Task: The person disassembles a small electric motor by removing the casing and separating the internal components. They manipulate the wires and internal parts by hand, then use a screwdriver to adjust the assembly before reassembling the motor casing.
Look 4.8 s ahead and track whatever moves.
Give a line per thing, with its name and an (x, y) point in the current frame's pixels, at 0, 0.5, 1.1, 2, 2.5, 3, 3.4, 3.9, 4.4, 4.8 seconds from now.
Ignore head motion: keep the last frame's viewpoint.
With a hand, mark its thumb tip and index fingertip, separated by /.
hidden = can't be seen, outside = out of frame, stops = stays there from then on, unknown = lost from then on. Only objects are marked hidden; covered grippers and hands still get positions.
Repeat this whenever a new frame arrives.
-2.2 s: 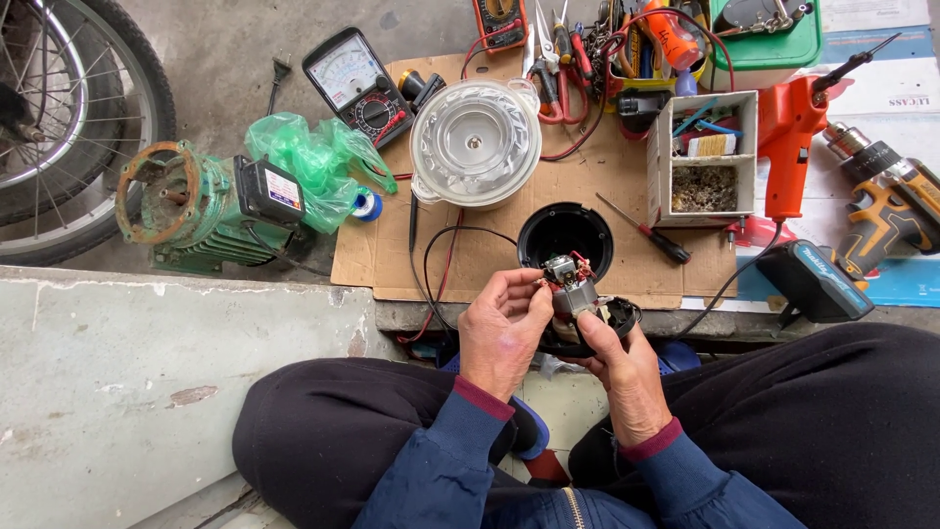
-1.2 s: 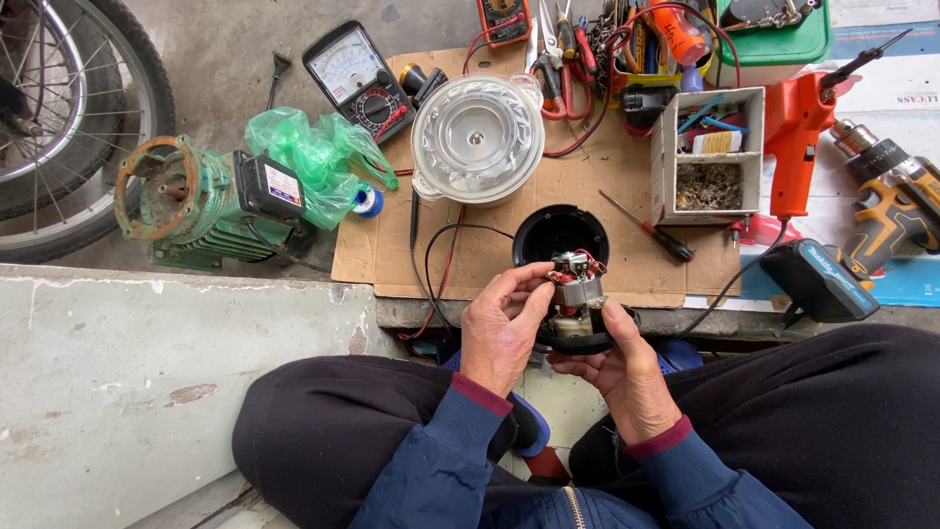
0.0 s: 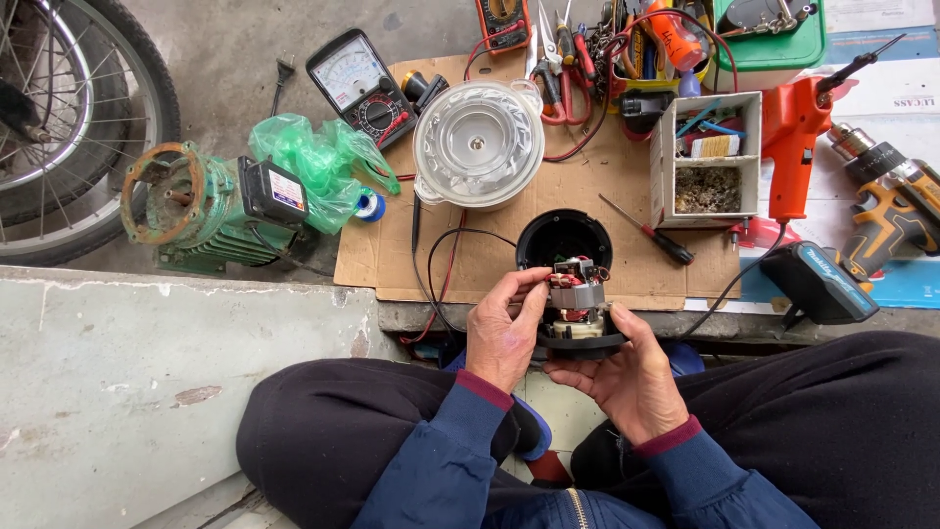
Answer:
small electric motor with black base: (579, 306) (571, 307) (560, 309) (537, 316) stops
left hand: (543, 288)/(551, 275) (530, 289)/(544, 273) (520, 298)/(526, 271) (493, 305)/(503, 280) (498, 309)/(508, 278) (490, 303)/(507, 287) (489, 304)/(506, 293) (487, 300)/(511, 292) stops
right hand: (615, 312)/(575, 310) (594, 318)/(559, 314) (548, 338)/(574, 314) (525, 367)/(579, 313) (543, 358)/(573, 323) (536, 360)/(567, 322) (539, 362)/(567, 323) stops

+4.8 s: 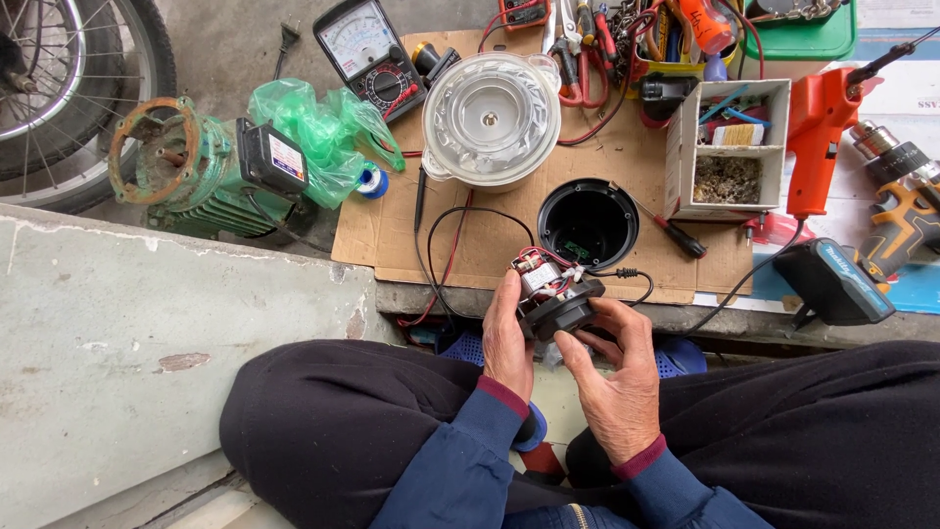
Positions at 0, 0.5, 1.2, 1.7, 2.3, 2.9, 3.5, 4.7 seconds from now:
small electric motor with black base: (551, 291) (556, 292) (559, 293) (567, 301) (567, 302) (564, 300) (534, 252) (505, 230)
left hand: (507, 277)/(531, 270) (517, 275)/(534, 266) (519, 276)/(532, 257) (565, 294)/(540, 256) (555, 299)/(542, 260) (555, 301)/(542, 258) (548, 283)/(493, 255) (488, 249)/(474, 221)
right hand: (563, 340)/(593, 302) (573, 339)/(603, 305) (569, 344)/(603, 312) (622, 333)/(615, 323) (610, 324)/(564, 308) (609, 310)/(572, 302) (572, 267)/(548, 251) (594, 260)/(593, 251)

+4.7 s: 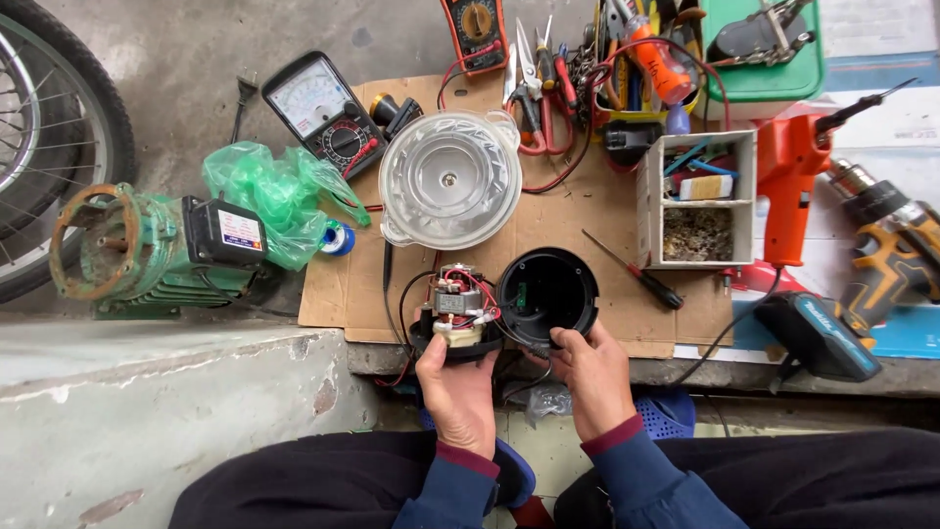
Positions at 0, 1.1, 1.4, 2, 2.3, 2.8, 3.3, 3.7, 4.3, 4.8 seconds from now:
small electric motor with black base: (457, 314) (446, 295) (444, 290) (444, 301) (440, 301) (448, 292) (448, 266) (446, 266) (447, 265) (435, 273)
black round motor casing: (546, 297) (533, 276) (525, 284) stops
small black and red screwdriver: (643, 278) (643, 278) (643, 278) (643, 278) (633, 281) (594, 274) (570, 259) (572, 258) (574, 262) hidden
left hand: (436, 344)/(427, 301) (413, 318)/(412, 288) (409, 307)/(415, 276) (411, 323)/(424, 286) (409, 324)/(420, 290) (425, 316)/(408, 289) (457, 289)/(397, 257) (443, 289)/(391, 261) (446, 288)/(395, 257) (422, 292)/(389, 267)
right hand: (555, 335)/(554, 324) (568, 298)/(583, 270) (556, 310)/(579, 281) (661, 320)/(684, 304) (643, 313)/(657, 300) (594, 282)/(608, 265) (557, 264)/(566, 248) (564, 263)/(571, 246) (560, 263)/(570, 254) (520, 243)/(549, 262)

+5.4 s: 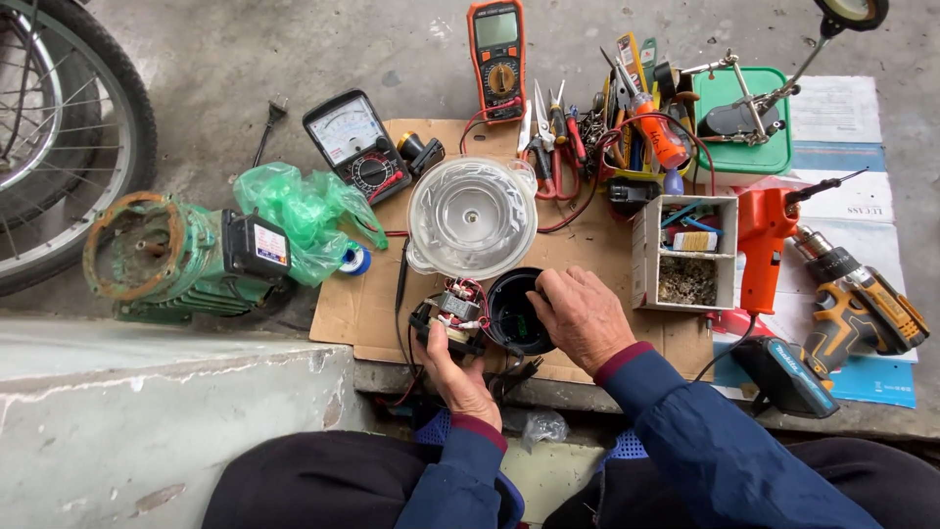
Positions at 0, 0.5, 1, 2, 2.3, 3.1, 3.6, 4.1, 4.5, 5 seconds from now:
small electric motor with black base: (452, 316) (459, 328) (469, 323) (491, 321) (484, 321) (485, 333) (448, 330) (451, 325) (453, 319) (441, 323)
small black and red screwdriver: hidden hidden hidden hidden hidden hidden hidden (587, 274) (628, 225) (550, 240)
left hand: (437, 324)/(413, 325) (438, 334)/(425, 327) (483, 344)/(421, 307) (503, 328)/(455, 291) (488, 326)/(445, 291) (457, 356)/(464, 318) (421, 349)/(425, 324) (420, 339)/(436, 313) (421, 333)/(436, 311) (406, 333)/(421, 315)
right hand: (531, 297)/(546, 295) (521, 309)/(540, 308) (544, 297)/(567, 304) (537, 298)/(554, 303) (541, 298)/(553, 297) (542, 293)/(542, 297) (518, 318)/(532, 305) (600, 268)/(601, 262) (636, 245)/(652, 213) (624, 255)/(631, 234)

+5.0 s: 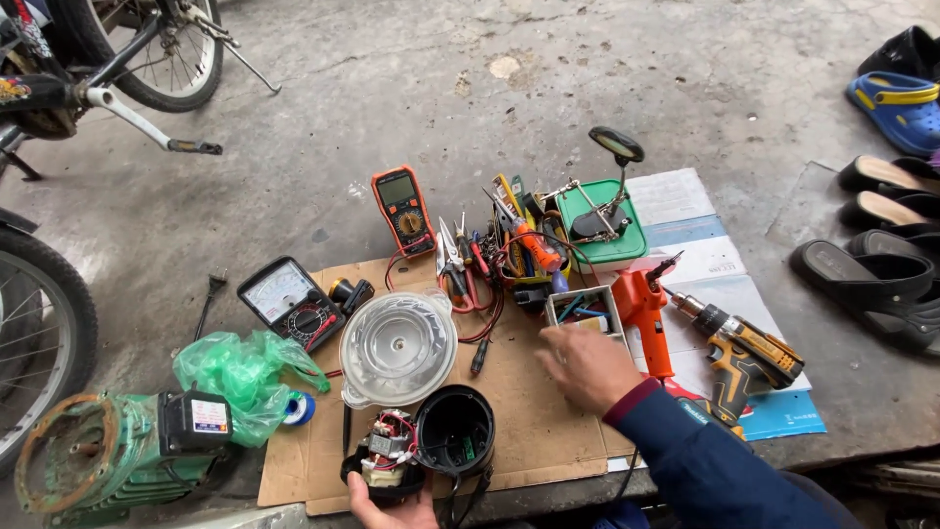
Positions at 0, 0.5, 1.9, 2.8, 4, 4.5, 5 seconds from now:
small electric motor with black base: (386, 456) (424, 436) (463, 430) stops
black round motor casing: (454, 429) (479, 441) hidden hidden hidden hidden hidden
orange plastic bottle: (540, 250) (540, 250) (589, 276) (568, 208) (565, 219) stops
long blue-handled screwdriver: (560, 282) (560, 282) (560, 282) (560, 282) hidden (680, 236) (805, 236)
left hand: (351, 476)/(368, 452) (447, 442)/(384, 413) (509, 449)/(441, 392) (507, 441)/(443, 398) (509, 441)/(443, 391) (513, 438)/(444, 384) (530, 314)/(519, 301)
right hand: (537, 355)/(541, 334) (496, 428)/(491, 403) (581, 275)/(596, 290) (570, 225)/(568, 208) (554, 269)/(557, 258) (667, 233)/(667, 235) (807, 209)/(808, 228)

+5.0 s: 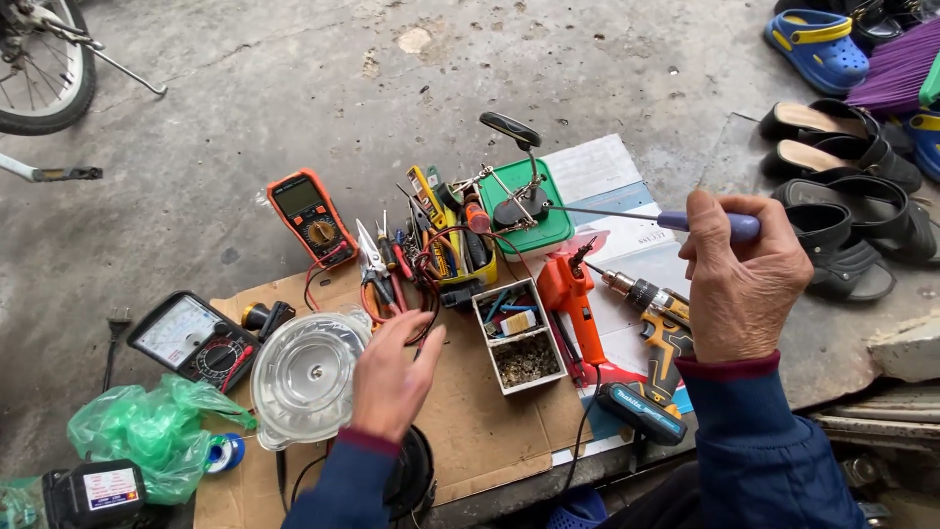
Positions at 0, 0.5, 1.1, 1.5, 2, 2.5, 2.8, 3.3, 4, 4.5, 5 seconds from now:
long blue-handled screwdriver: (702, 223) (618, 251) (584, 248) (511, 266) (478, 285) (470, 278) (482, 270) (489, 268) (509, 272) (510, 253) (490, 263)
red-handled scissors: (380, 276) (380, 276) (380, 276) (380, 276) (380, 276) (380, 276) (380, 276) (396, 283) (397, 288) stops
left hand: (441, 333)/(432, 317) (487, 346)/(484, 325) (501, 351)/(501, 350) (352, 282)/(350, 304) (316, 326)/(295, 295) (362, 342)/(335, 317) (362, 338)/(323, 317) (390, 289)/(394, 253) (351, 297)/(368, 295) (391, 286)/(383, 292) (392, 298)/(380, 297)
right hand: (701, 192)/(706, 212) (608, 232)/(619, 241) (573, 232)/(581, 241) (490, 273)/(496, 261) (462, 289)/(468, 276) (458, 285)/(463, 267) (471, 273)/(478, 259) (475, 274)/(482, 258) (499, 261)/(500, 263) (498, 251)/(499, 243) (483, 264)/(479, 247)

